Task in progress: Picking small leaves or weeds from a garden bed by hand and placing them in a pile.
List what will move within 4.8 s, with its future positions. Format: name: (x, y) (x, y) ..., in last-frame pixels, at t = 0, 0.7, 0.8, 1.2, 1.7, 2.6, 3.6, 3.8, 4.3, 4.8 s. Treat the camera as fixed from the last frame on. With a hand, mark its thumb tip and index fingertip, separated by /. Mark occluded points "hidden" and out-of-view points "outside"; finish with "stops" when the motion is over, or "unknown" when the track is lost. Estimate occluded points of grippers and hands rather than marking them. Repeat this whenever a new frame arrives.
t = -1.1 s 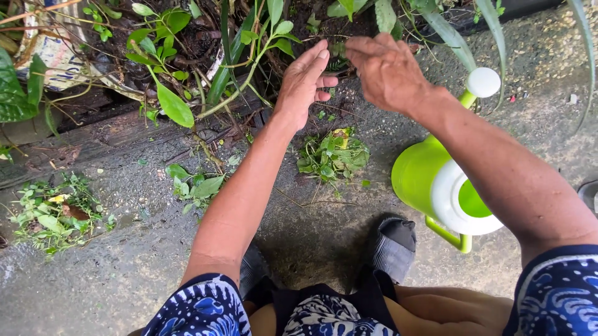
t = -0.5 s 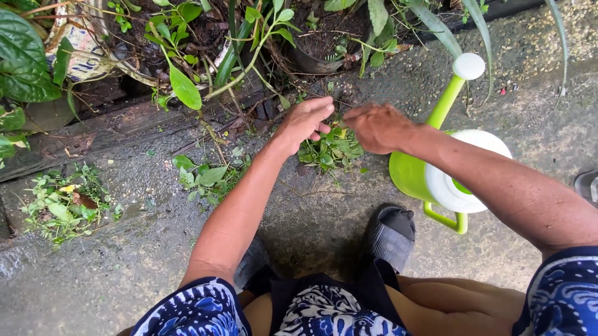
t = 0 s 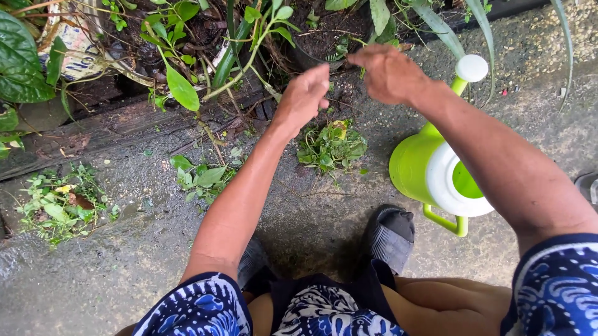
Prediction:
left hand: (327, 85)/(325, 66) (327, 73)/(326, 48) (327, 72)/(326, 48) (326, 70)/(323, 48) (328, 84)/(329, 73) outside outside outside (382, 57)/(388, 43) (349, 124)/(353, 115)
right hand: (383, 76)/(348, 62) (352, 72)/(336, 55) (351, 70)/(335, 49) (362, 67)/(338, 45) (365, 117)/(341, 112) (446, 5)/outside (428, 30)/outside (431, 14)/outside (435, 34)/(430, 7) (385, 83)/(377, 75)

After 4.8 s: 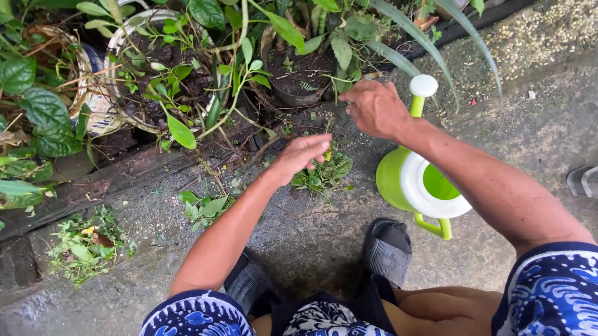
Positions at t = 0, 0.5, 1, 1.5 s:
left hand: (326, 145)/(332, 137) (322, 117)/(321, 112) (308, 43)/(311, 35) (305, 58)/(311, 46)
right hand: (352, 106)/(344, 100) (348, 94)/(336, 74) (347, 87)/(337, 60) (342, 87)/(336, 65)

